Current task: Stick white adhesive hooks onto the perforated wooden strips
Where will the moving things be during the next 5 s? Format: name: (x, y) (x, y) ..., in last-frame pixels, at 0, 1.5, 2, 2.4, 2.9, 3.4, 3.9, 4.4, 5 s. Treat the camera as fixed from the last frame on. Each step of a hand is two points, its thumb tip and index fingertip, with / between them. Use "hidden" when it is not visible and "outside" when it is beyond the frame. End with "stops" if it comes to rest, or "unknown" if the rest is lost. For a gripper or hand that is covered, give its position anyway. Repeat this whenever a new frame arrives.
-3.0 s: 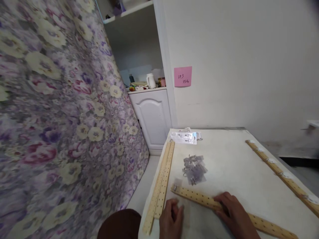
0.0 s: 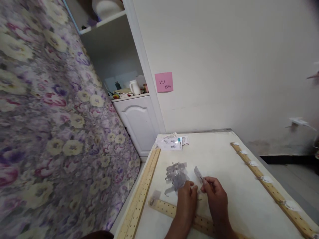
clear adhesive hook: (199, 175) hidden (206, 201) stops
clear adhesive hook: hidden (178, 199) (168, 215) (164, 220) (167, 206) stops
left hand: (194, 187)/(196, 189) (171, 207)/(172, 202) (165, 213)/(167, 220) (162, 218)/(167, 222) (162, 223)/(164, 220) (165, 221)/(165, 216) (165, 220)/(166, 216) (164, 219)/(165, 215) (164, 218)/(164, 215)
right hand: (205, 181)/(204, 182) (186, 197)/(184, 199) (176, 217)/(177, 218) (167, 218)/(165, 216) (169, 201)/(169, 200) stops

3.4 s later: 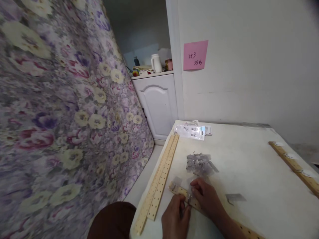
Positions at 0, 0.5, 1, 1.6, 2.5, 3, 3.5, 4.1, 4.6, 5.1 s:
perforated wooden strip: (219, 214) (219, 214) (219, 214) (219, 214) (219, 214) (219, 214) (219, 214) (219, 214) (219, 214) (230, 220)
right hand: (194, 188)/(191, 187) (195, 189)/(191, 188) (194, 188)/(192, 188) (194, 189)/(192, 188) (194, 191)/(191, 187) (194, 190)/(192, 187) (194, 195)/(192, 186) (195, 197)/(192, 187) (195, 198)/(192, 187) (220, 214)/(216, 202)

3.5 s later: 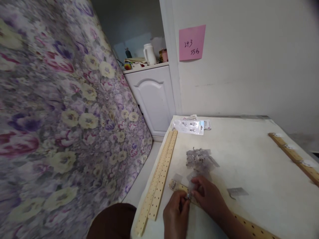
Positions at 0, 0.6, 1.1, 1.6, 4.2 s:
perforated wooden strip: (219, 209) (219, 209) (219, 209) (235, 219) (207, 216)
clear adhesive hook: (191, 190) (191, 190) (191, 191) (187, 183) (187, 183)
left hand: (188, 200)/(189, 198) (188, 200)/(188, 198) (188, 202)/(188, 198) (183, 207)/(184, 205) (185, 208)/(187, 208)
right hand: (195, 192)/(192, 184) (196, 195)/(192, 184) (196, 195)/(193, 184) (222, 211)/(218, 198) (219, 179)/(217, 180)

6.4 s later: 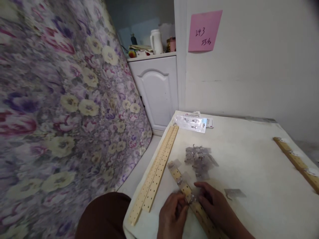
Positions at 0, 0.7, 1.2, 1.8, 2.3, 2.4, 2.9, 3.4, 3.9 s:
right hand: (201, 196)/(195, 185) (202, 199)/(195, 186) (202, 199)/(195, 187) (203, 199)/(196, 187) (203, 200)/(195, 187) (203, 200)/(195, 187) (200, 203)/(195, 187) stops

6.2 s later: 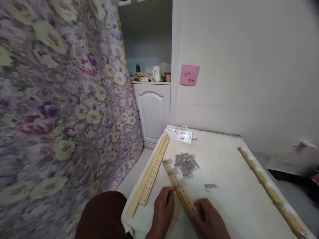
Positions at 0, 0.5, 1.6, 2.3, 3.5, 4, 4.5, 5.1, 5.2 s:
clear adhesive hook: (210, 187) (209, 185) (190, 195) (190, 198) stops
left hand: (173, 193)/(176, 192) (173, 193)/(176, 192) (185, 208)/(183, 198) (185, 205)/(185, 203) (185, 204)/(185, 202) (180, 203)/(182, 200) (180, 212)/(187, 198) stops
right hand: (197, 211)/(198, 208) (216, 186)/(213, 184) (195, 197)/(191, 191) (196, 200)/(191, 194) stops

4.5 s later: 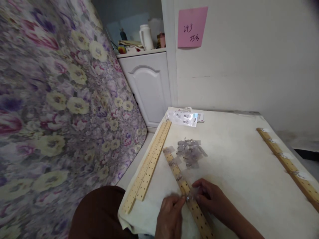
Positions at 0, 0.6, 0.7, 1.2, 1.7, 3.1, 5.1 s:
right hand: (199, 198)/(194, 190) (199, 198)/(194, 190) (199, 198)/(194, 190) (198, 198)/(194, 190) (195, 199)/(192, 189) (195, 200)/(192, 188) (194, 166)/(197, 166)

